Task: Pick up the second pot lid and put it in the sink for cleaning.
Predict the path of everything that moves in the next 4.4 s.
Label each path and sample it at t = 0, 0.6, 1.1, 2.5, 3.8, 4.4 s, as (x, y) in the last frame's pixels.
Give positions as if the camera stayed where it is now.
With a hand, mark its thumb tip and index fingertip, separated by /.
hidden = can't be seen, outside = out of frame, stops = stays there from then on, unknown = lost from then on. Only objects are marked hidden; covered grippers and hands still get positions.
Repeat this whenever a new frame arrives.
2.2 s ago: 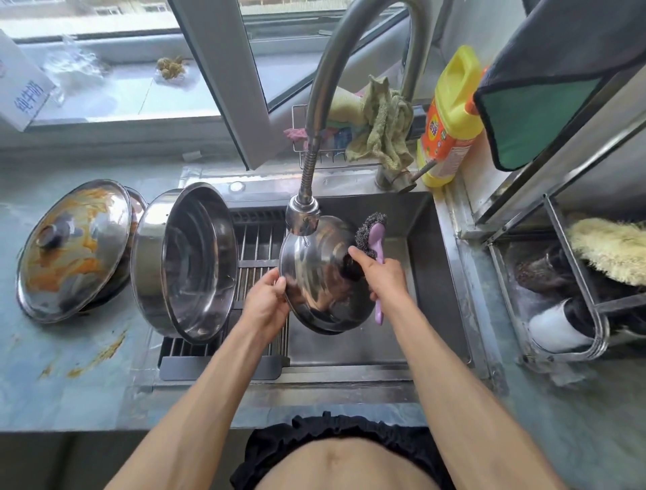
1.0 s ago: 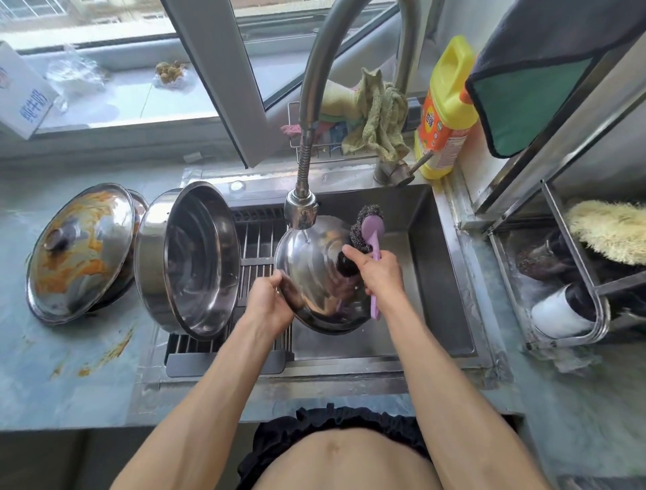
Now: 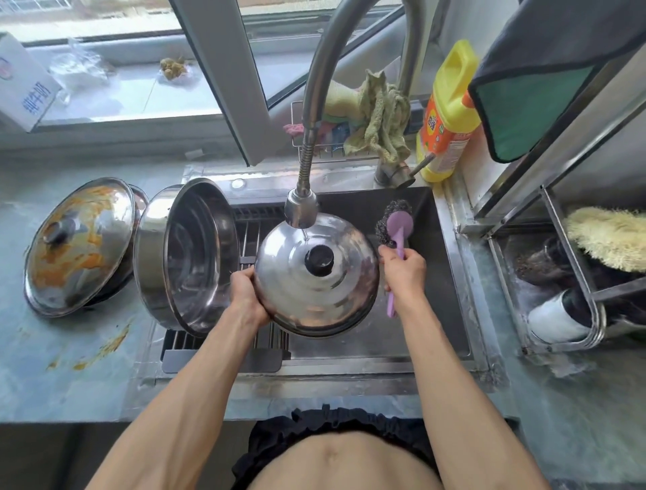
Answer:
small steel pot lid with black knob: (316, 274) (298, 269) (301, 264) (323, 262) (316, 277) (320, 276)
purple-handled steel wool brush: (398, 242) (373, 252) (372, 255) (379, 252) (390, 257) (396, 266)
left hand: (265, 274)/(271, 269) (242, 288)/(257, 275) (253, 270)/(254, 265) (284, 258)/(290, 262) (265, 284)/(275, 279) (266, 260)/(276, 268)
right hand: (381, 247)/(383, 257) (353, 246)/(362, 260) (353, 249)/(358, 264) (348, 257)/(367, 262) (366, 253)/(373, 263) (380, 262)/(379, 273)

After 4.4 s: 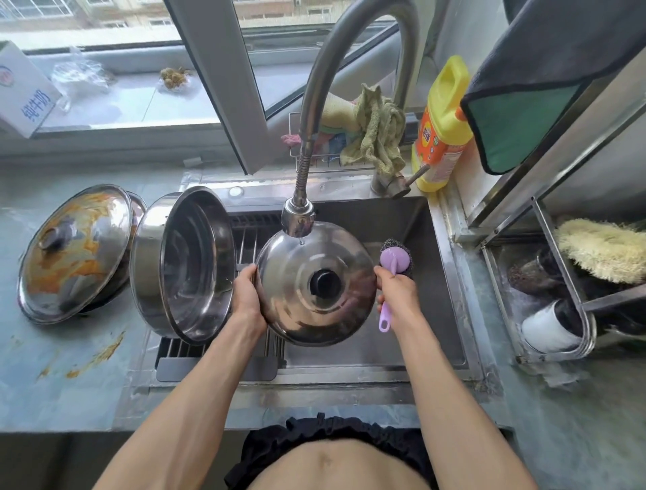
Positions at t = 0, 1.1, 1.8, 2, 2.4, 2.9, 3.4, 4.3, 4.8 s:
small steel pot lid with black knob: (316, 284) (331, 277) (340, 263) (342, 262) (341, 267) (323, 264) (331, 266) (336, 276) (337, 284)
purple-handled steel wool brush: (392, 275) (386, 315) (398, 308) (395, 300) (411, 302) (391, 274) (398, 250) (394, 233) (406, 280)
left hand: (262, 267)/(272, 276) (287, 250)/(298, 246) (288, 250)/(298, 250) (297, 247)/(307, 249) (306, 239)/(313, 240) (273, 229)/(288, 235) (296, 233)/(306, 245) (295, 231)/(310, 246) (308, 254)/(310, 264)
right hand: (376, 270)/(374, 281) (375, 288)/(375, 296) (389, 286)/(393, 281) (382, 289)/(383, 282) (388, 301)/(389, 305) (375, 277)/(375, 289) (394, 252)/(401, 271) (387, 237)/(396, 251) (378, 263)/(383, 288)

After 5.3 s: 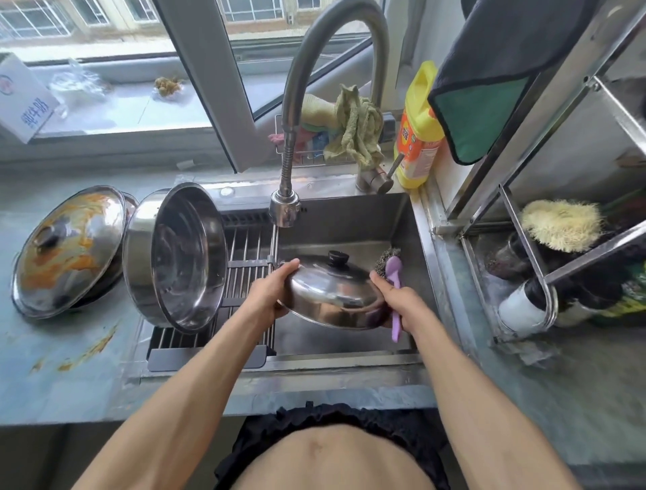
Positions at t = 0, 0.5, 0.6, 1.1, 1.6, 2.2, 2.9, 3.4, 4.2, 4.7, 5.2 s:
small steel pot lid with black knob: (334, 292) (325, 278) (315, 270) (317, 282) (333, 273) (360, 308) (240, 271) (218, 269) (203, 262) (199, 261) (198, 265)
purple-handled steel wool brush: (395, 283) (399, 276) (399, 279) (393, 281) (404, 277) (328, 257) (192, 196) (215, 198) (193, 193) (199, 195) (179, 179)
left hand: (301, 262)/(298, 278) (298, 259)/(298, 258) (295, 257)/(291, 260) (319, 267)/(301, 265) (296, 262)/(304, 266) (279, 254)/(278, 252) (143, 235)/(159, 221) (147, 242)/(154, 215) (142, 242)/(154, 217) (144, 242)/(155, 216) (130, 237)/(137, 215)
right hand: (368, 267)/(380, 279) (385, 274)/(385, 284) (389, 277)/(389, 293) (387, 282)/(391, 295) (372, 267)/(377, 280) (342, 282)/(323, 255) (207, 227)/(207, 240) (208, 218)/(205, 222) (198, 220)/(192, 218) (177, 212)/(195, 221) (168, 190)/(186, 207)

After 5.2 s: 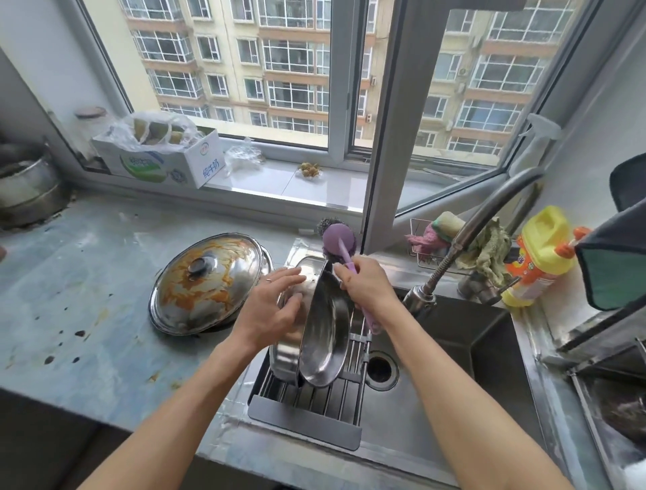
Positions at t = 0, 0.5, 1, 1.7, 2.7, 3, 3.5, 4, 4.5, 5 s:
purple-handled steel wool brush: (346, 258) (298, 247) (282, 233) (326, 355) (346, 313) (349, 317) (367, 294) (363, 288) stops
left hand: (300, 294)/(305, 276) (242, 282)/(250, 276) (219, 253)/(226, 248) (285, 347)/(299, 309) (290, 349)/(302, 309) (290, 350)/(302, 309) (309, 337)/(311, 297) (306, 362)/(315, 298) stops
right hand: (336, 264)/(343, 280) (298, 257)/(304, 269) (282, 244)/(288, 253) (309, 390)/(322, 341) (317, 325)/(324, 317) (320, 327)/(325, 323) (336, 313)/(343, 302) (335, 307)/(346, 294) stops

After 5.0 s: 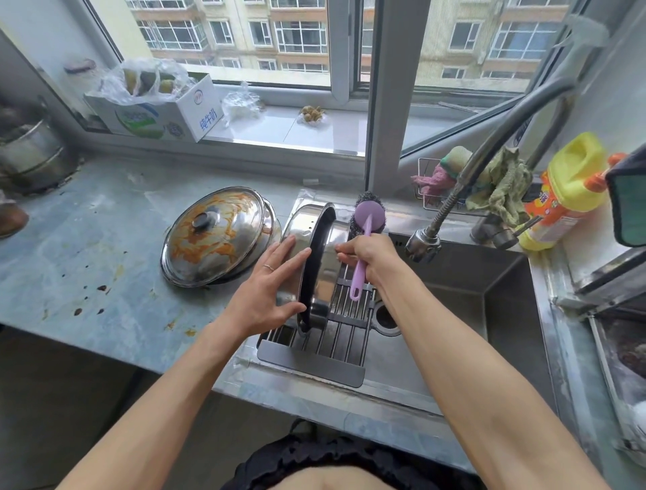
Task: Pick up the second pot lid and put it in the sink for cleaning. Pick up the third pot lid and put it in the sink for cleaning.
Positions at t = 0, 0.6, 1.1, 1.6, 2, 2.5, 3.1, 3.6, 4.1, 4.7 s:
wide sauce-stained pot lid: (213, 236) (213, 236) (213, 236) (213, 236) (220, 239) (216, 238) (236, 223) (424, 360) (444, 352) (416, 295)
purple-handled steel wool brush: (366, 234) (349, 239) (365, 245) (334, 204) (255, 183) (263, 185) (358, 218) (593, 432) (577, 430) (511, 332)
left hand: (304, 305)/(310, 244) (304, 306)/(309, 244) (303, 306)/(309, 245) (263, 247)/(265, 231) (199, 222)/(197, 210) (202, 217)/(201, 208) (235, 190)/(241, 151) (485, 394)/(498, 362) (374, 329)/(380, 333) (367, 278)/(374, 276)
right hand: (337, 252)/(345, 246) (314, 244)/(322, 249) (337, 254)/(338, 260) (325, 212)/(337, 230) (247, 192)/(260, 202) (257, 193)/(267, 208) (344, 219)/(346, 240) (560, 420)/(549, 433) (553, 416)/(543, 423) (502, 342)/(505, 352)

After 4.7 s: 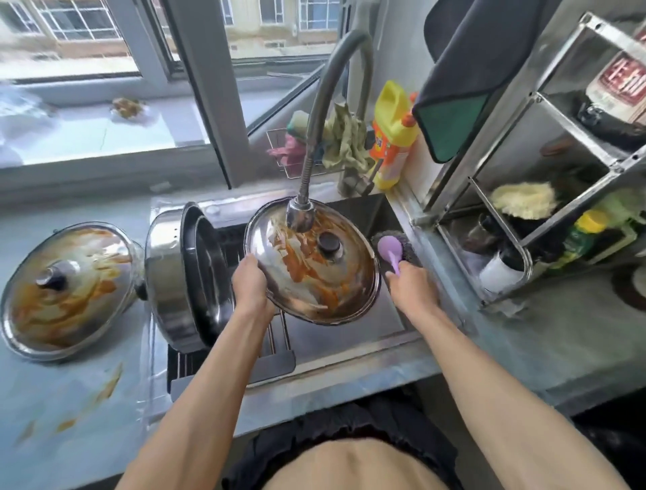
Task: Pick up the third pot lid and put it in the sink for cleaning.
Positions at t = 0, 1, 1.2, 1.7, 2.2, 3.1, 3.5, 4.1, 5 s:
wide sauce-stained pot lid: (313, 261) (326, 249) (325, 251) (324, 254) (335, 263) (355, 269) (357, 267) (354, 284) (345, 280)
purple-handled steel wool brush: (394, 259) (362, 206) (362, 206) (359, 206) (358, 207) (334, 225) (328, 232) (331, 266) (322, 260)
left hand: (262, 264)/(267, 259) (276, 232)/(282, 252) (271, 239)/(279, 258) (267, 244)/(279, 258) (277, 255)/(288, 269) (301, 254)/(313, 272) (302, 251)/(314, 269) (340, 313)/(345, 304) (294, 290)/(300, 296)
right hand: (390, 270)/(395, 276) (370, 190)/(369, 183) (373, 190)/(374, 174) (368, 194)/(375, 176) (364, 198)/(375, 174) (348, 221)/(345, 229) (349, 230)/(345, 236) (348, 264)/(343, 269) (338, 257)/(334, 263)

